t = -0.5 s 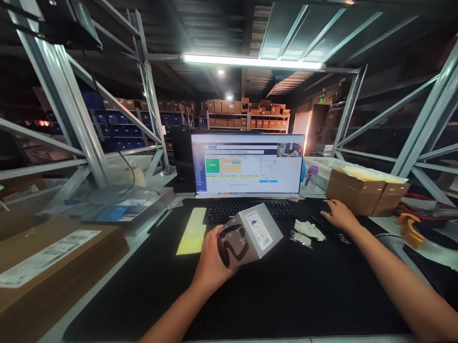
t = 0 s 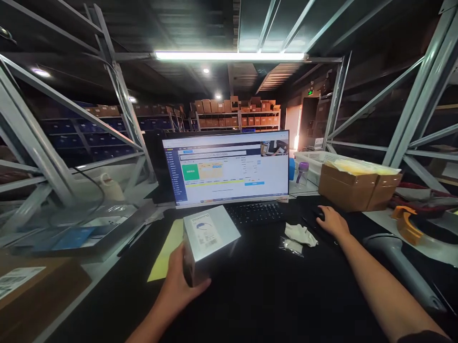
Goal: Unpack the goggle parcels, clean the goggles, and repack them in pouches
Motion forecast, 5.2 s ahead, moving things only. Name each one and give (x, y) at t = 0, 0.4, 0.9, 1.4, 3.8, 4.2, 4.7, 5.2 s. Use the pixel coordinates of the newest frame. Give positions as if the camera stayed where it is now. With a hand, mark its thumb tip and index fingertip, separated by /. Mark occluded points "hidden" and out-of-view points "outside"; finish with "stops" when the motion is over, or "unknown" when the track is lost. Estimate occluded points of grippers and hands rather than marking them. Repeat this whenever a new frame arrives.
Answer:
goggle product box: (210, 243) (209, 243) (220, 255) (215, 251) outside (316, 278) (263, 235) (252, 245)

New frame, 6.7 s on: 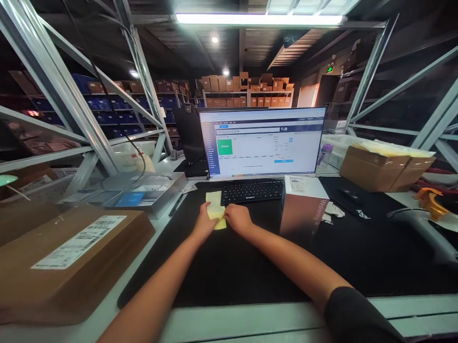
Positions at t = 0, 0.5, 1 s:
left hand: (218, 219)/(211, 203) (216, 214)/(207, 203) (210, 208)/(200, 200)
right hand: (223, 217)/(227, 216) (231, 223)/(234, 225) (308, 183)/(314, 185)

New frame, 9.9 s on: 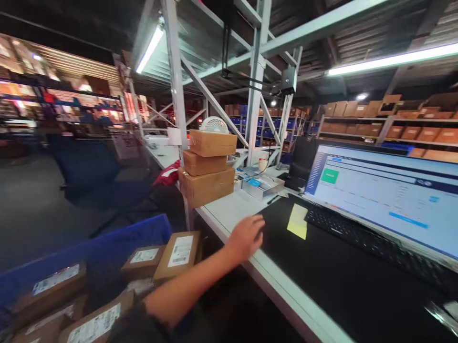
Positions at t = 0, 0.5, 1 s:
small cardboard parcel: (213, 144) (222, 142) (301, 182)
left hand: (260, 234)/(267, 224) (225, 142)/(222, 131) (263, 186)/(274, 183)

